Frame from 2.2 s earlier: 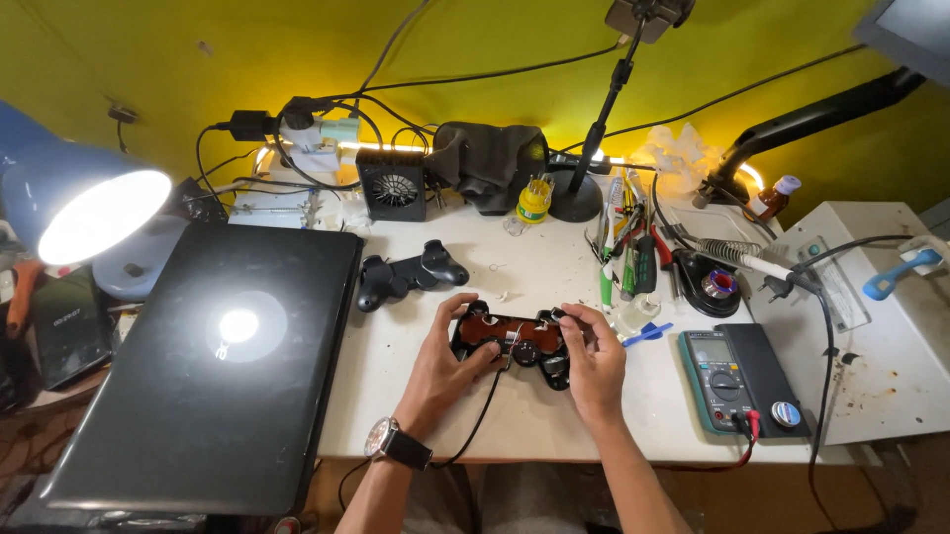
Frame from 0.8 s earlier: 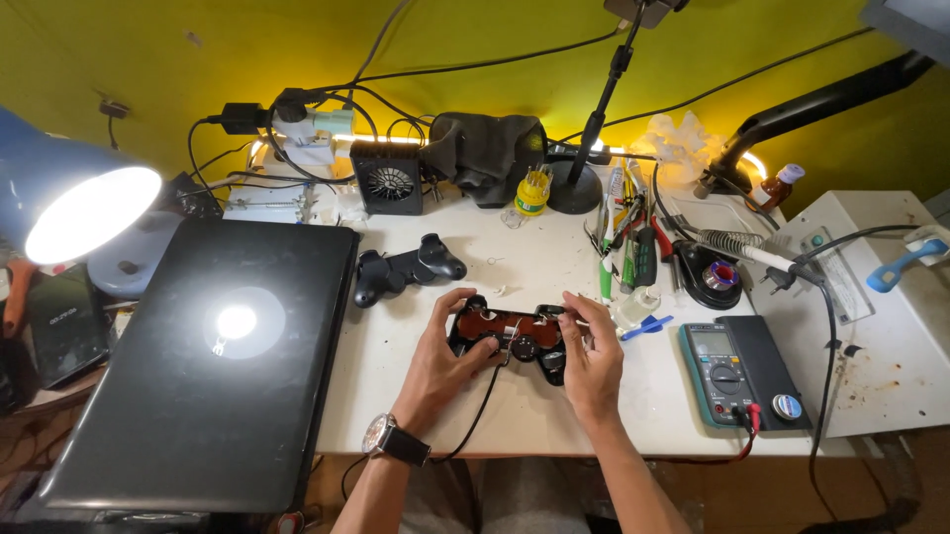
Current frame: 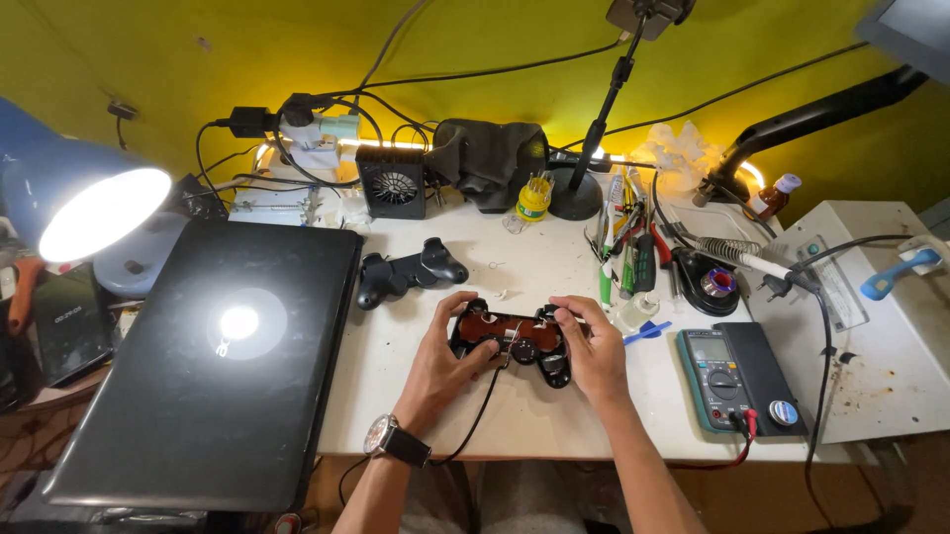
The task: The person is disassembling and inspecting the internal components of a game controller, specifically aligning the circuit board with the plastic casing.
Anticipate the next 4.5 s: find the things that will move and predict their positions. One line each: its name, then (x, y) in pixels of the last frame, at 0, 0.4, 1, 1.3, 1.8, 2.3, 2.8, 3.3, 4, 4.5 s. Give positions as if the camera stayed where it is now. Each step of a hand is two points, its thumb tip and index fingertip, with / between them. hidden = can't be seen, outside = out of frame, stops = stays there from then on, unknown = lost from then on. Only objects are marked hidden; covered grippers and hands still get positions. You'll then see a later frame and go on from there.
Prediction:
opened black game controller with exposed circuit board: (511, 335) (510, 336) (510, 336) (510, 330) (497, 317) (478, 307) (469, 300) (474, 306) (484, 312) (445, 350)
left hand: (497, 346)/(474, 292) (498, 347)/(478, 293) (501, 348)/(481, 294) (495, 342)/(471, 288) (486, 332)/(456, 276) (458, 317)/(432, 276) (448, 311)/(422, 273) (451, 313)/(430, 279) (463, 322)/(438, 279) (422, 357)/(403, 315)
right hand: (560, 308)/(553, 300) (556, 316)/(550, 305) (545, 319)/(553, 314) (553, 296)/(550, 287) (520, 337)/(562, 288) (574, 316)/(554, 299) (496, 334)/(478, 311) (497, 337)/(482, 312) (495, 340)/(491, 320) (522, 300)/(518, 277)

